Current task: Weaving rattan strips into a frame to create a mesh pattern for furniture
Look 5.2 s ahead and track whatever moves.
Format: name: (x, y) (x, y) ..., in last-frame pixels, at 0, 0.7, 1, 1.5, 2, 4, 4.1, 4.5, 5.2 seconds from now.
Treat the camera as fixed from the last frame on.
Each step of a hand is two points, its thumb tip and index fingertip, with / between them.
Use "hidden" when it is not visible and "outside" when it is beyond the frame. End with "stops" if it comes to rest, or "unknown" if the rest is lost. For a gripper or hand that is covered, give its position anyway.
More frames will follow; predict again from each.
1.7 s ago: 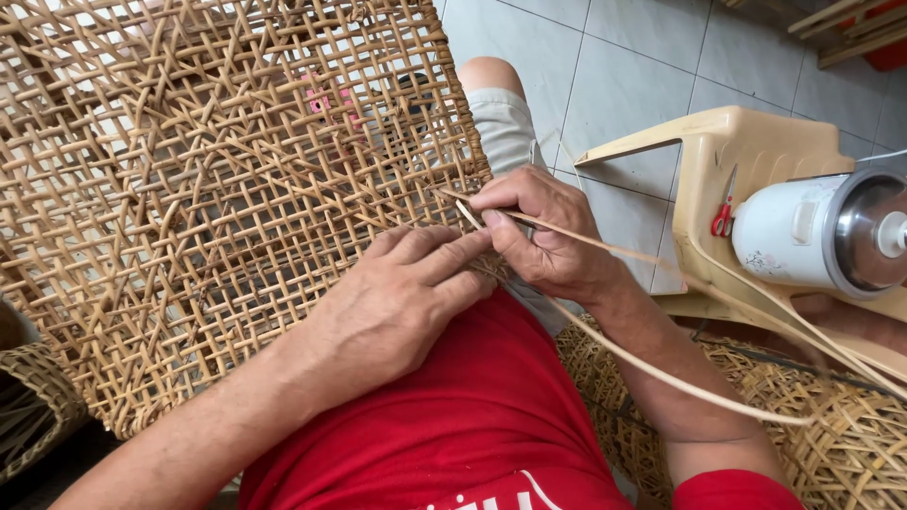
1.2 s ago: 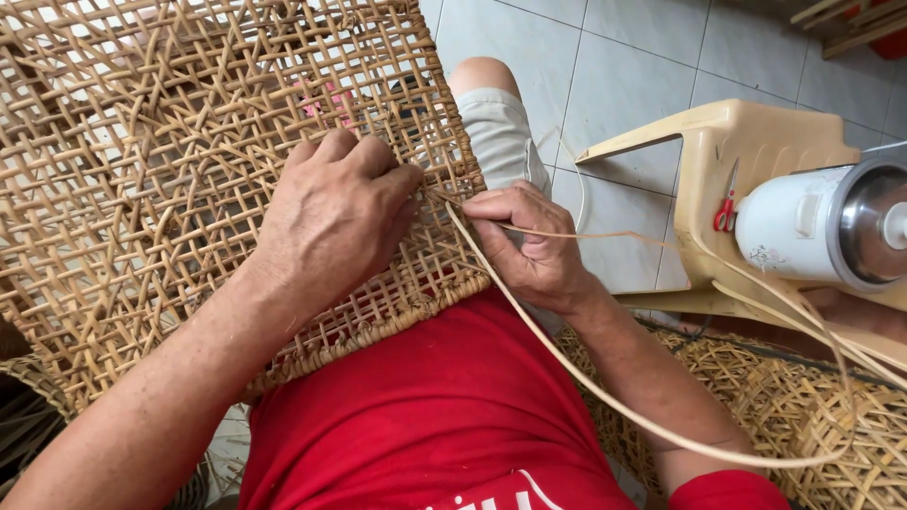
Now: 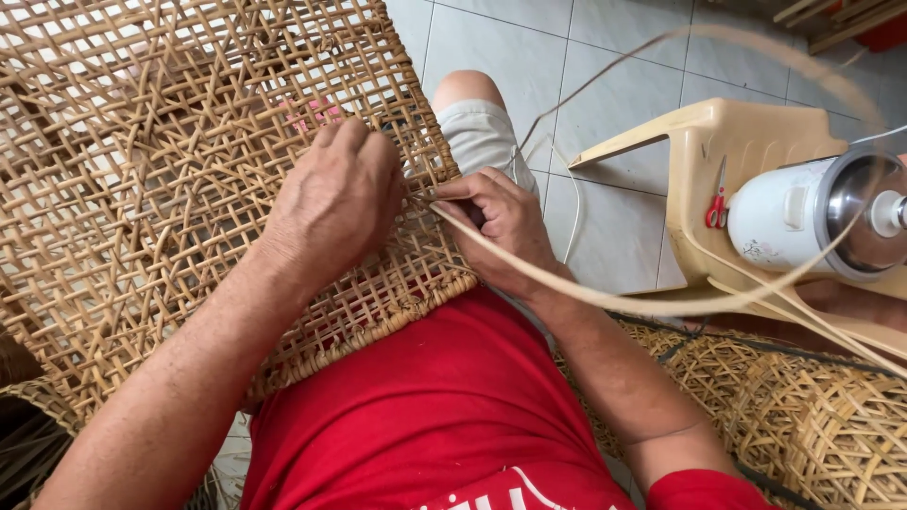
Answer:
woven rattan mesh frame: (213, 170) (204, 165) (212, 175) (198, 185) (206, 176) (225, 179) (226, 178) (233, 165) (242, 153)
long thin rattan strip: (723, 303) (598, 282) (314, 123) (486, 93) (557, 56) (214, 115) (215, 77) (232, 111) (249, 111)
left hand: (397, 170)/(384, 170) (360, 143)/(354, 153) (144, 23)/(154, 48) (355, 194)/(309, 128) (361, 135)/(334, 162) unknown
right hand: (439, 204)/(437, 196) (422, 204)/(437, 204) (434, 200)/(438, 202) (432, 201)/(430, 190) (435, 207)/(419, 207) (429, 200)/(432, 205) (431, 196)/(436, 206) (428, 200)/(435, 206) (462, 223)/(472, 200)

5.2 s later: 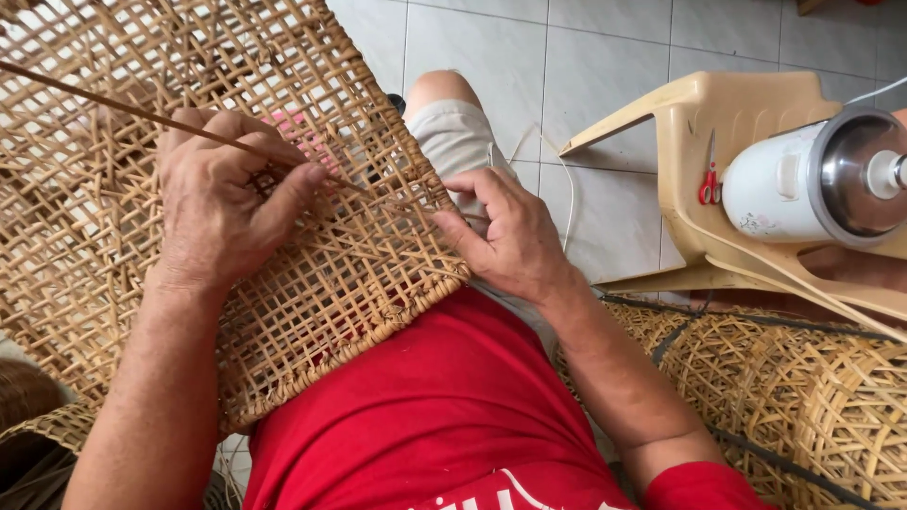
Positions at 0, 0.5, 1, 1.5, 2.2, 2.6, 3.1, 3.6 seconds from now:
woven rattan mesh frame: (191, 177) (204, 168) (173, 170) (209, 157) (170, 189) (143, 222) (145, 221) (164, 217)
long thin rattan strip: (191, 130) (230, 178) (189, 151) (188, 184) (149, 179) (114, 190) (117, 195) (131, 190)
left hand: (325, 167)/(304, 165) (328, 149)/(303, 162) (309, 142)/(285, 162) (287, 154)/(271, 167) (288, 169)/(273, 172) (288, 173)/(269, 173) (284, 174)/(264, 178) (281, 169)/(265, 174)
right hand: (438, 216)/(448, 188) (458, 214)/(451, 201) (450, 215)/(444, 186) (441, 214)/(451, 234) (408, 205)/(401, 151) (369, 219)/(364, 173) (404, 223)/(377, 167) (425, 226)/(411, 206)

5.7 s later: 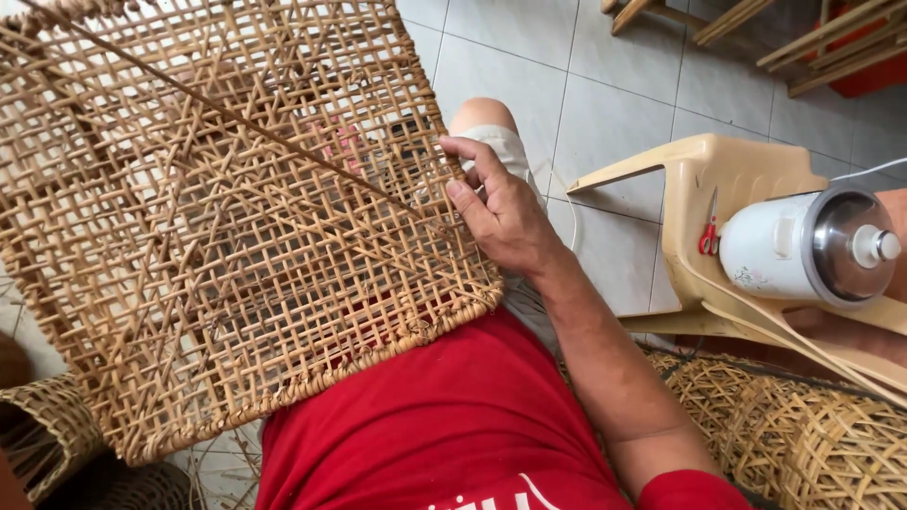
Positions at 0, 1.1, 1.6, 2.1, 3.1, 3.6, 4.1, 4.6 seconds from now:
woven rattan mesh frame: (241, 205) (231, 215) (216, 211) stops
long thin rattan strip: hidden (245, 91) (366, 82) (538, 112) (610, 158) (445, 64) (422, 62) (476, 58)
right hand: (453, 181)/(442, 135) (302, 159)/(274, 127) (400, 128)/(348, 133) (400, 133)/(378, 139) (471, 142)/(466, 127) (434, 169)/(415, 160) (473, 196)/(461, 201) (512, 165)/(499, 173)

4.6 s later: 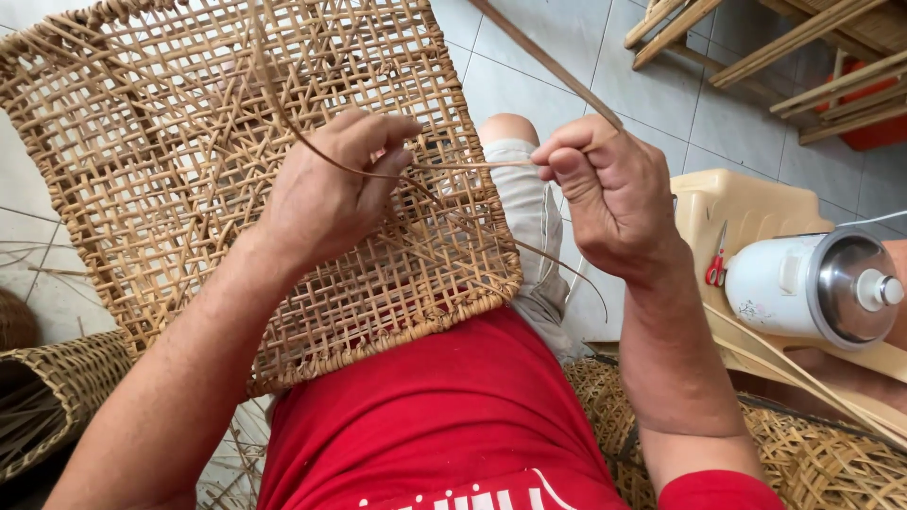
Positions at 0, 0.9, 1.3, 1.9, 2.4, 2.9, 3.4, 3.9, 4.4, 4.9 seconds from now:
long thin rattan strip: (524, 42) (452, 65) (419, 332) (551, 425) (541, 427) (584, 423) (638, 433) (418, 9) (383, 15) (338, 121)
left hand: (405, 152)/(416, 136) (375, 211)/(384, 178) (426, 317)/(439, 207) (436, 299)/(472, 240) (442, 300)/(469, 245) (439, 299)/(473, 242) (430, 294)/(472, 232) (405, 188)/(386, 179) (409, 173)/(398, 178) (229, 51)/(232, 52)
right hand: (555, 151)/(540, 160) (500, 196)/(490, 196) (482, 197)/(477, 194) (457, 197)/(465, 201) (449, 203)/(458, 214) (456, 199)/(455, 202) (494, 209)/(480, 208) (483, 226)/(474, 211) (466, 215)/(461, 201) (441, 195)/(448, 194)

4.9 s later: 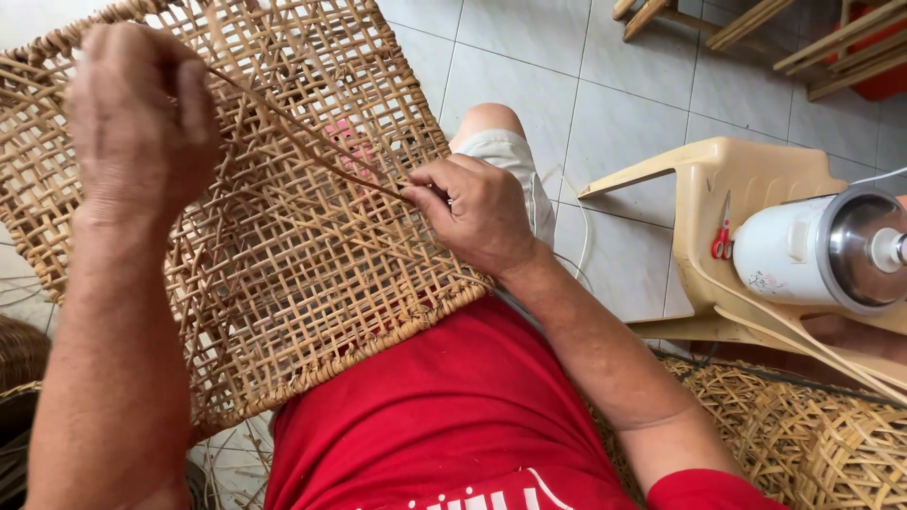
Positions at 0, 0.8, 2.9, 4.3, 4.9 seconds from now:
woven rattan mesh frame: (227, 205) (223, 201) (220, 216) (236, 192) (234, 187)
long thin rattan strip: (291, 125) (266, 99) (186, 99) (144, 108) (145, 133)
left hand: (170, 66)/(174, 66) (348, 169)/(329, 112) (269, 107)/(272, 42) (322, 172)/(288, 189) (332, 158)/(268, 179)
right hand: (404, 188)/(411, 186) (354, 181)/(357, 158) (405, 206)/(384, 175) (451, 214)/(449, 187) (462, 223)/(448, 198)

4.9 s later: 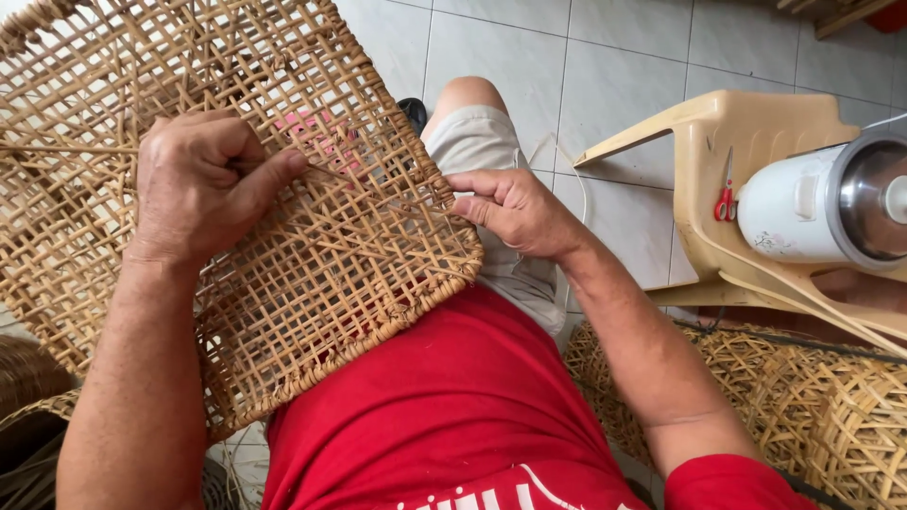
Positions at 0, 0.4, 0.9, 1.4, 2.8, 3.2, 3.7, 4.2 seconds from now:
woven rattan mesh frame: (210, 195) (204, 190) (202, 196) (197, 198) (206, 216) (202, 214) (198, 211) (190, 218)
left hand: (310, 151)/(246, 182) (310, 159)/(246, 184) (311, 165)/(249, 187) (309, 161)/(245, 189) (306, 154)/(254, 179) (298, 149)/(254, 174) (301, 144)/(263, 163) (302, 149)/(264, 157)
right hand: (455, 206)/(439, 179) (452, 196)/(429, 147) (417, 201)/(399, 165) (406, 190)/(408, 174) (383, 187)/(358, 127) (375, 183)/(362, 130) (370, 181)/(361, 129) (356, 186)/(349, 122)

